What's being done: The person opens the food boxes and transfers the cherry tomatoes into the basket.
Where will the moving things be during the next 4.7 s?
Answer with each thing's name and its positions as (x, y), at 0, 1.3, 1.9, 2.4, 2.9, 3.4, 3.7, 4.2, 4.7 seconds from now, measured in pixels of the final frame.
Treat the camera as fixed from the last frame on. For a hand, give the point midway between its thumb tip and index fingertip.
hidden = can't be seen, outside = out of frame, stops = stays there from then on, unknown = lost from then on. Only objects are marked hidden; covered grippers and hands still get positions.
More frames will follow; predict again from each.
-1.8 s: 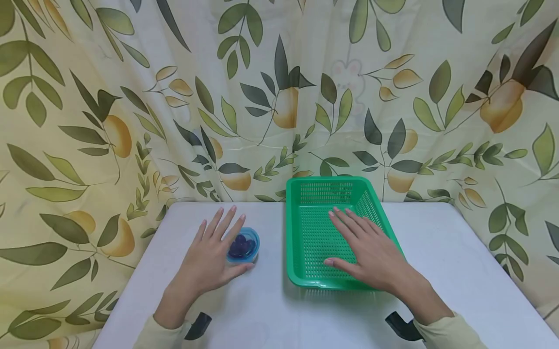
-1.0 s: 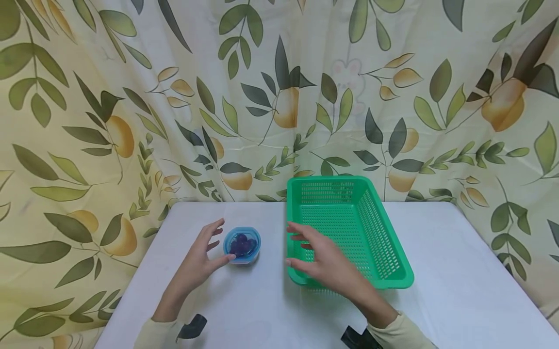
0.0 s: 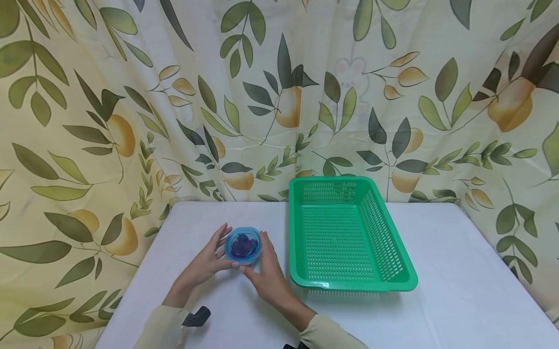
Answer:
blue plastic lid: (243, 244) (233, 253) (231, 245) (230, 233) (232, 224) (237, 221) (238, 218) (241, 219) (242, 228)
small clear food box: (244, 252) (234, 262) stops
left hand: (244, 242) (236, 253) (232, 243) (228, 230) (228, 218) (229, 212) stops
right hand: (261, 247) (254, 254) (253, 246) (256, 231) (259, 224) (269, 218) (272, 218) (276, 219) (276, 221)

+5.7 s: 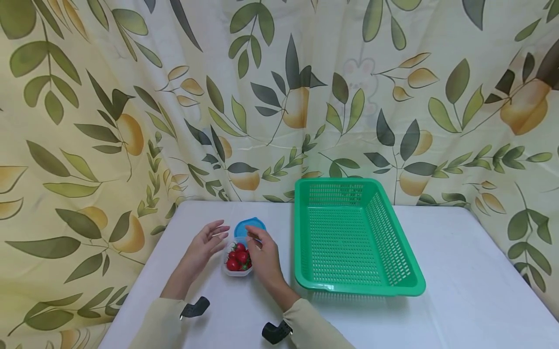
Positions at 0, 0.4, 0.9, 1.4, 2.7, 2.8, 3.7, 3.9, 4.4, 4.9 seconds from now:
red cherry tomato: (241, 257) (241, 257) (241, 257) (241, 257) (242, 256) (242, 255) (255, 246) (262, 243) (278, 234) (293, 227)
left hand: (235, 227) (240, 239) (244, 250) (247, 254) stops
right hand: (255, 231) (244, 231) (243, 236) (252, 246) (252, 258) (252, 257) (263, 248) (269, 246) (284, 237) (301, 229)

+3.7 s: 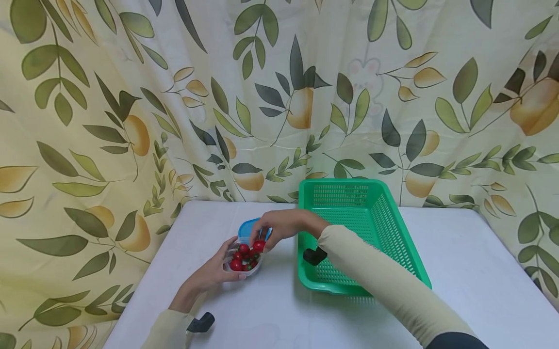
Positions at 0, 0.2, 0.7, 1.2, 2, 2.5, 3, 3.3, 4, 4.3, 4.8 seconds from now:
red cherry tomato: (259, 246) (266, 243) (281, 235) (297, 227) (319, 219) (319, 238) stops
right hand: (267, 249) (272, 247) (288, 238) (304, 230) (328, 221) (331, 218) (305, 223) (288, 229) (262, 249) (255, 255) (250, 261)

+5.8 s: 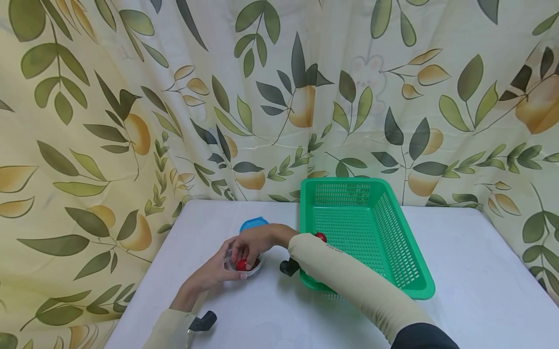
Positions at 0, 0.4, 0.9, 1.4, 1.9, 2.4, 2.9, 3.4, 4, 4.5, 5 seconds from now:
red cherry tomato: (241, 265) (242, 263) (246, 257) (254, 251) (262, 248) (275, 242) (292, 235) (308, 229) (324, 225) (334, 226) (332, 250)
right hand: (250, 265) (253, 265) (256, 258) (263, 253) (271, 250) (284, 245) (300, 237) (316, 231) (331, 228) (341, 227) (345, 223)

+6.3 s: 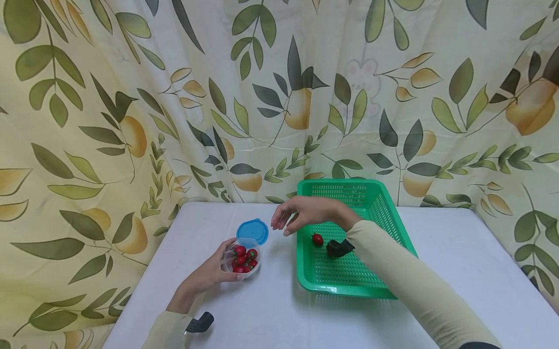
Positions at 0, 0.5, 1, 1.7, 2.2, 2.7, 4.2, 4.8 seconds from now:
red cherry tomato: (240, 251) (240, 251) (240, 251) (240, 251) (240, 251) (240, 251) (237, 262) (240, 252)
right hand: (288, 230) (276, 234) (264, 241) (255, 247) (253, 250) (250, 252) (245, 266) (250, 257)

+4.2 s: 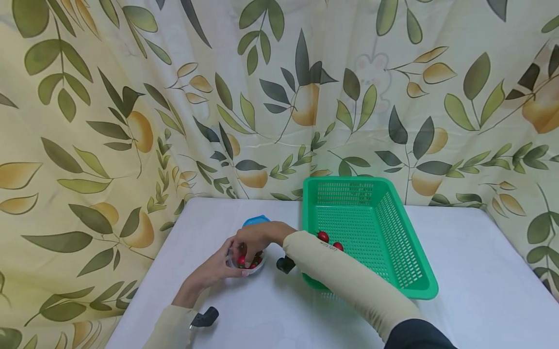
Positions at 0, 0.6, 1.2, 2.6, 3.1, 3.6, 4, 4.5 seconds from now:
red cherry tomato: (242, 259) (246, 249) (254, 245) (303, 226) (319, 222) (329, 224) (322, 246) (322, 246)
right hand: (250, 263) (255, 254) (261, 249) (310, 230) (327, 226) (338, 228) (333, 224) (298, 225)

